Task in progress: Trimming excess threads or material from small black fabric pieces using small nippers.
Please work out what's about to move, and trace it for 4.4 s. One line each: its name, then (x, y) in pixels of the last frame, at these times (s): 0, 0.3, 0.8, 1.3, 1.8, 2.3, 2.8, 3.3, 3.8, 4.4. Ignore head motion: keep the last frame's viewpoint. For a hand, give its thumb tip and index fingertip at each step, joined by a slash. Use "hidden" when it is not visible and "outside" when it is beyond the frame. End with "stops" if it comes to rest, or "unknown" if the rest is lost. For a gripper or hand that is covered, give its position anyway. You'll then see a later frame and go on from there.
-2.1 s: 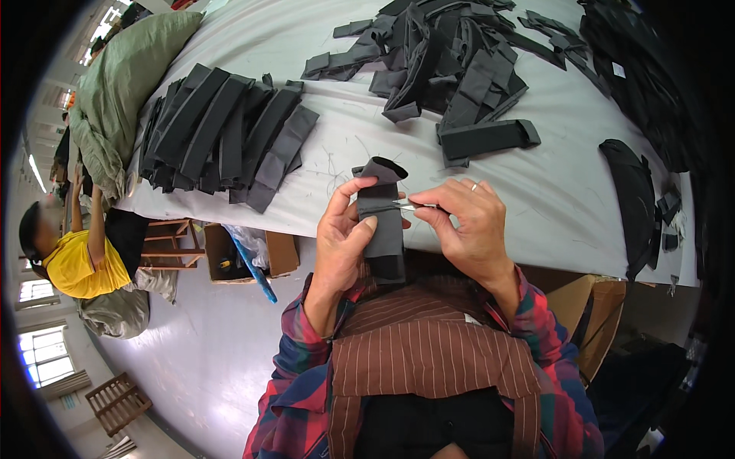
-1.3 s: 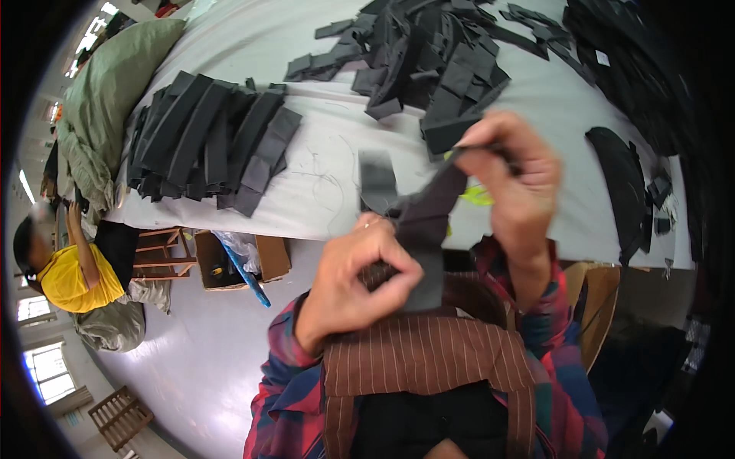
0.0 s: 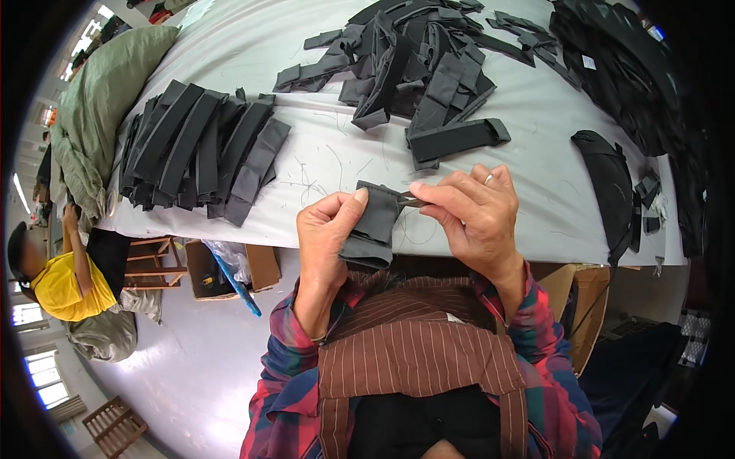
small thread nippers with neon cord: (416, 201) (414, 201) (415, 198) (420, 224) (386, 230) (398, 242) (409, 205) (401, 199) (390, 207) (413, 170)
black fabric strip: (372, 226) (374, 227) (374, 230) (365, 203) (365, 201) (362, 196) (356, 198) (362, 205) (373, 203) (375, 197)
left hand: (362, 193)/(369, 210) (363, 196)/(369, 212) (365, 204)/(370, 213) (364, 227)/(345, 225) (370, 228)/(353, 226) (357, 214)/(344, 202) (353, 218)/(349, 202) (353, 224)/(349, 212) (373, 227)/(368, 217) (379, 236)/(372, 223)
right hand: (424, 207)/(420, 189) (423, 207)/(417, 193) (428, 203)/(418, 192) (410, 235)/(408, 217) (395, 238)/(394, 222) (386, 242)/(383, 231) (388, 223)/(388, 203) (399, 204)/(401, 194) (388, 215)/(388, 202) (392, 180)/(401, 150)

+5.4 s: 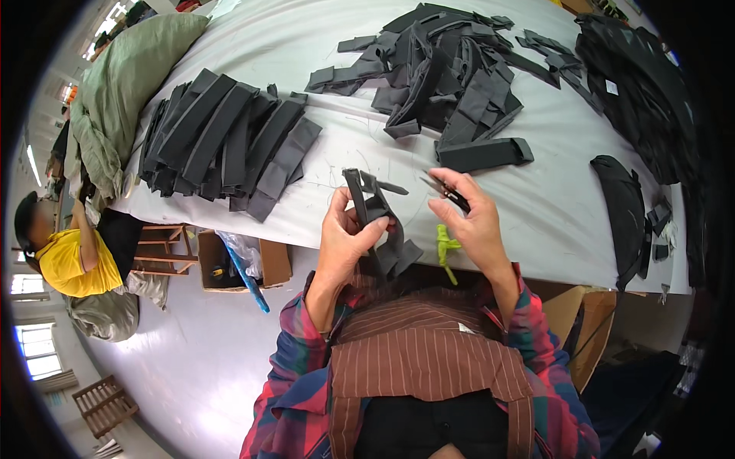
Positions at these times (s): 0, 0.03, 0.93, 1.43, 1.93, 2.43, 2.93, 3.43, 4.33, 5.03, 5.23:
small thread nippers with neon cord: (449, 193) (452, 191) (442, 189) (411, 184) (435, 224) (418, 230) (445, 209) (408, 233) (412, 229) (409, 231) (405, 235)
black fabric strip: (374, 221) (379, 220) (376, 231) (386, 235) (377, 212) (381, 216) stops
left hand: (389, 220)/(372, 196) (388, 220)/(373, 195) (389, 212)/(378, 195) (393, 218)/(390, 196) (375, 208)/(374, 190) (377, 215)/(378, 192) (376, 216)/(377, 193) (385, 216)/(383, 192) (386, 218)/(386, 193) (379, 220)/(381, 192) (378, 222)/(381, 194)
right hand: (434, 204)/(434, 179) (434, 203)/(438, 175) (428, 197)/(431, 173) (415, 191)/(415, 178) (426, 225)/(429, 214) (412, 232)/(418, 223) (431, 212)/(434, 199) (417, 236)/(422, 232) (420, 232)/(420, 226) (413, 237)/(414, 231) (406, 241)/(412, 234)

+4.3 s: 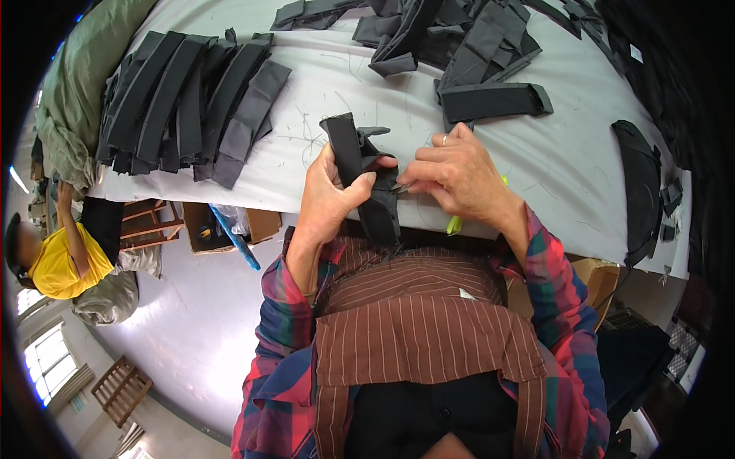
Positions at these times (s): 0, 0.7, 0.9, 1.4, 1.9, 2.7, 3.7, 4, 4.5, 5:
small thread nippers with neon cord: (405, 186) (402, 190) (397, 194) hidden hidden (440, 166) (463, 174) (479, 166) (555, 136) (516, 106)
black fabric strip: (365, 180) (363, 182) (364, 183) (362, 183) (361, 182) (332, 204) (110, 104) (114, 99) stops
black fabric strip: (495, 101) (495, 101) (495, 101) (495, 101) (495, 101) (495, 101) (495, 101) (495, 101) (495, 101) (486, 76)
black fabric strip: (475, 46) (475, 46) (475, 46) (475, 46) (475, 46) (475, 46) (475, 46) (475, 46) (475, 46) (502, 43)
left hand: (372, 175)/(373, 143) (364, 178)/(366, 142) (363, 180)/(366, 144) (362, 181)/(363, 142) (362, 181)/(364, 141) (327, 202)/(316, 161) (132, 90)/(109, 95) (323, 134)/(319, 90) (478, 283)/(496, 270) (434, 221)/(445, 194)
right hand: (415, 189)/(415, 182) (406, 196)/(408, 189) (399, 201)/(405, 193) (395, 206)/(396, 201) (394, 204)/(399, 199) (427, 175)/(421, 155) (452, 181)/(450, 161) (468, 169)/(466, 150) (541, 138)/(550, 113) (501, 124)/(514, 90)

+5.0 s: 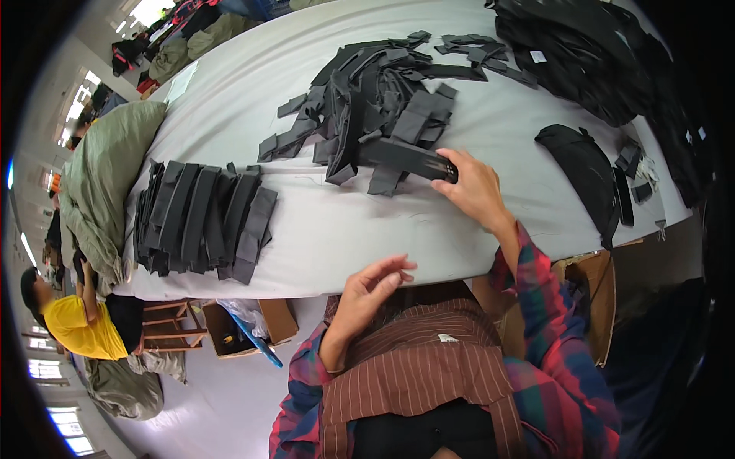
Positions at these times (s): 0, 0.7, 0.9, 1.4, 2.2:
small thread nippers with neon cord: (443, 170) (417, 205) (418, 186) (392, 182) (389, 246)
black fabric strip: (408, 158) (357, 187) (352, 195) (350, 197) (325, 248)
black fabric strip: (410, 129) (387, 143) stops
left hand: (397, 277)/(404, 256) (365, 182)/(377, 176) (356, 189)/(367, 181) (358, 194)/(370, 186) (321, 264)/(333, 232)
right hand: (436, 189)/(438, 158) (399, 222)/(406, 186) (420, 196)/(414, 174) (400, 184)/(399, 182) (380, 254)/(374, 243)

